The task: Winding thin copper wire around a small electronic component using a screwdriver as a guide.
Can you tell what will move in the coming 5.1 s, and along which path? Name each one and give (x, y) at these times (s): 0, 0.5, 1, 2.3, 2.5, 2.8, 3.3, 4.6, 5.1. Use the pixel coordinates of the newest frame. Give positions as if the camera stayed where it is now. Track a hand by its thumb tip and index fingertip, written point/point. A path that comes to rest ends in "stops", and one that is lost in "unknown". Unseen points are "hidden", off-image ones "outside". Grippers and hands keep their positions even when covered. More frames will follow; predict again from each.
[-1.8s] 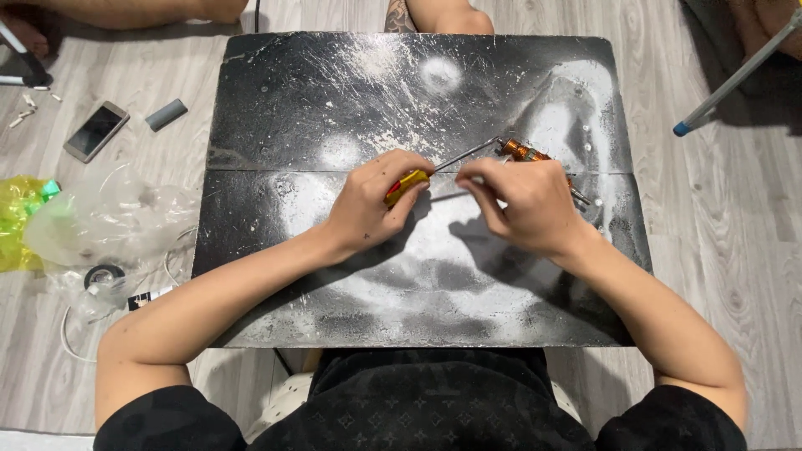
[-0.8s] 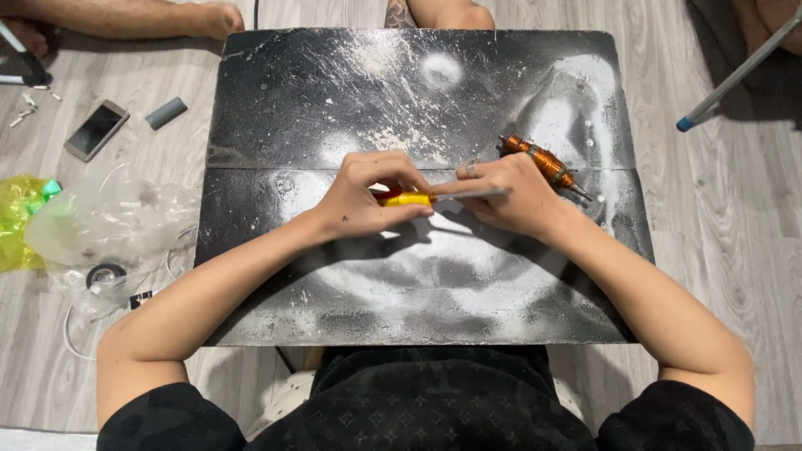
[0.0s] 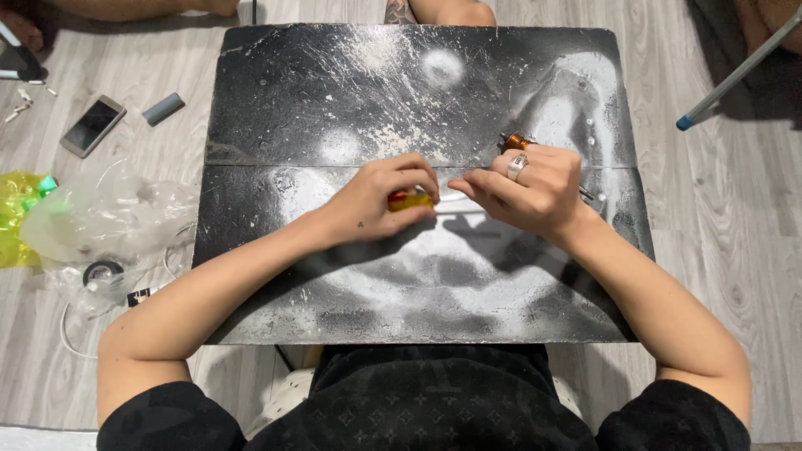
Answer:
yellow and red handled screwdriver: (425, 199) (409, 154) (432, 221) (434, 225) (434, 228) (431, 214) (406, 161) (429, 220) (410, 171)
left hand: (436, 209)/(433, 198) (411, 166)/(414, 138) (430, 225)/(437, 208) (431, 231)/(432, 216) (433, 240)/(429, 207) (433, 225)/(442, 179) (412, 165)/(417, 161) (430, 231)/(433, 209) (416, 175)/(417, 166)
right hand: (464, 174)/(476, 179) (451, 190)/(463, 196) (457, 180)/(458, 182) (448, 188)/(446, 188) (446, 184)/(463, 187) (452, 186)/(490, 199) (452, 204)/(467, 205) (457, 188)/(460, 188) (454, 205)/(465, 204)

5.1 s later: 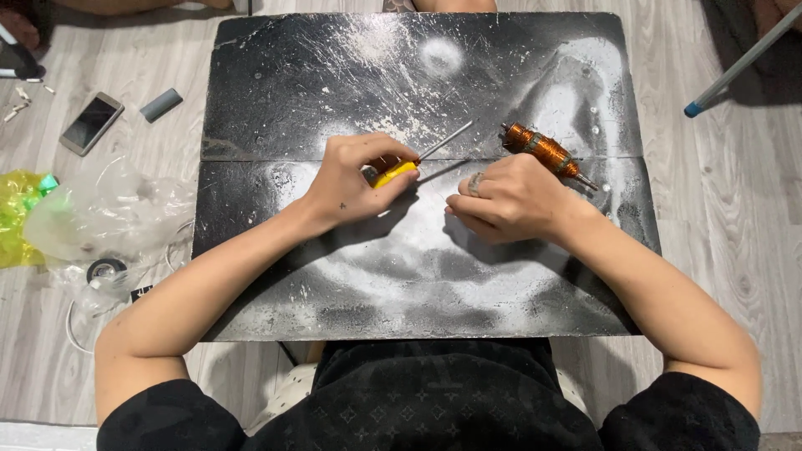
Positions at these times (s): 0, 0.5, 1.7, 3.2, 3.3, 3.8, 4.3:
yellow and red handled screwdriver: (409, 167) (429, 207) (413, 176) (413, 167) (420, 177) (432, 217) (415, 172)
left hand: (415, 171)/(416, 161) (434, 212)/(438, 201) (421, 180)/(420, 169) (419, 174)/(421, 158) (426, 183)/(428, 168) (426, 226)/(444, 175) (418, 180)/(428, 170)
right hand: (454, 200)/(465, 199) (455, 174)/(462, 178) (455, 204)/(463, 205) (449, 195)/(448, 193) (448, 192)/(448, 193) (454, 181)/(457, 184) (447, 202)/(440, 201)

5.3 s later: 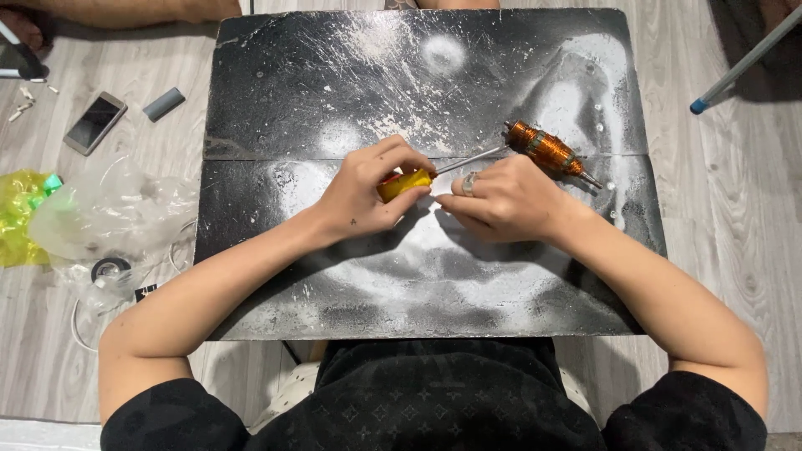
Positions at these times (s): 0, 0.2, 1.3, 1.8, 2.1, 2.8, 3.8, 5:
yellow and red handled screwdriver: (424, 178) (429, 184) (422, 171) (434, 209) (430, 199) (435, 212) (430, 195) (436, 212)
left hand: (430, 184)/(434, 167) (433, 189)/(435, 174) (424, 178)/(420, 163) (432, 218)/(432, 191) (428, 204)/(434, 178) (436, 218)/(442, 203) (432, 203)/(434, 179) (439, 219)/(438, 192)
right hand: (451, 199)/(451, 200) (454, 194)/(448, 191) (454, 188)/(451, 187) (455, 178)/(464, 179) (453, 185)/(468, 181) (452, 180)/(449, 181) (455, 192)/(448, 193) (452, 175)/(449, 179)

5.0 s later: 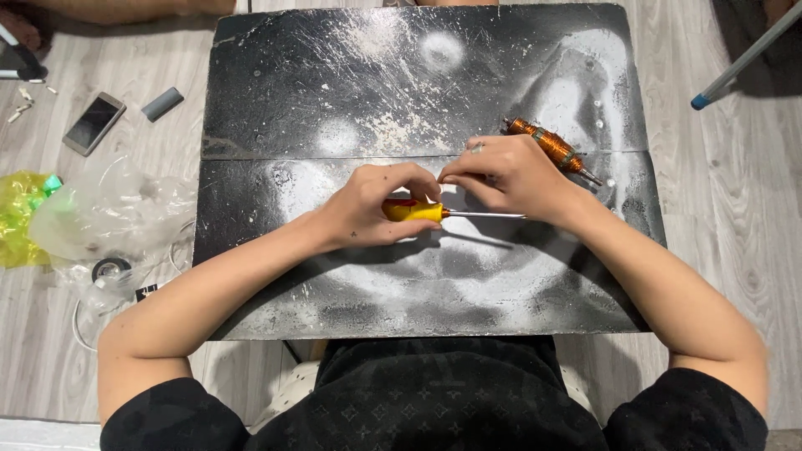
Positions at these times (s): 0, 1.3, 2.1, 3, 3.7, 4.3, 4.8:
yellow and red handled screwdriver: (435, 212) (437, 224) (421, 181) (413, 163) (435, 218) (416, 159) (437, 223)
left hand: (438, 219)/(437, 191) (438, 231)/(443, 206) (425, 188)/(428, 166) (417, 171)/(421, 147) (430, 222)/(429, 209) (414, 166)/(426, 153) (433, 231)/(432, 216)
right hand: (451, 174)/(448, 178) (453, 181)/(449, 180) (448, 207)/(442, 202) (451, 186)/(446, 188) (448, 179)/(464, 180) (449, 211)/(451, 206) (451, 180)/(452, 183)

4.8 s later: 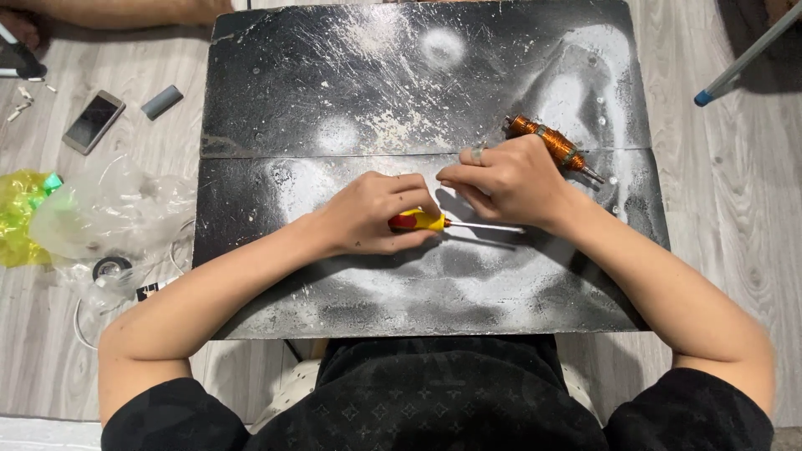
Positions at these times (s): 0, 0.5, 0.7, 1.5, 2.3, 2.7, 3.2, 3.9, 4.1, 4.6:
yellow and red handled screwdriver: (437, 220) (418, 160) (434, 198) (419, 161) (423, 177) (431, 188) (429, 186) (438, 208) (434, 209) (420, 172)
left hand: (433, 228)/(432, 213) (419, 167)/(421, 148) (434, 208)/(433, 187) (421, 169)/(414, 148) (420, 184)/(424, 158) (432, 196)/(429, 170) (429, 190)/(430, 169) (435, 215)/(445, 194) (429, 213)/(440, 187) (418, 175)/(427, 166)
right hand: (451, 177)/(453, 179) (451, 199)/(448, 194) (456, 187)/(448, 184) (453, 193)/(449, 191) (453, 191)/(457, 193) (453, 196)/(456, 192) (455, 191)/(461, 194) (459, 169)/(454, 173) (454, 177)/(460, 179) (439, 201)/(440, 200)

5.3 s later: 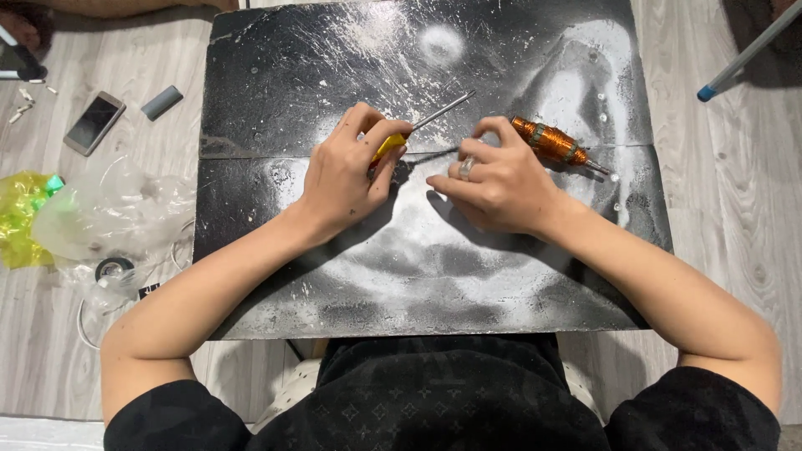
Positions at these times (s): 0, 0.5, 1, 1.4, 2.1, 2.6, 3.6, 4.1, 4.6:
yellow and red handled screwdriver: (399, 140) (399, 132) (433, 218) (423, 204) (421, 184) (422, 214) (433, 208) (423, 198) (421, 180)
left hand: (398, 142)/(406, 130) (392, 134)/(400, 130) (429, 225)/(440, 178) (422, 210)/(437, 186) (420, 185)/(426, 166) (422, 219)/(435, 206) (427, 213)/(438, 172) (421, 204)/(431, 197) (419, 183)/(430, 162)
right hand: (437, 178)/(436, 182) (456, 180)/(443, 179) (454, 167)/(443, 170) (449, 177)/(448, 184) (453, 176)/(447, 177) (446, 177)/(462, 180) (450, 171)/(461, 171) (448, 185)/(477, 186) (447, 190)/(450, 186)

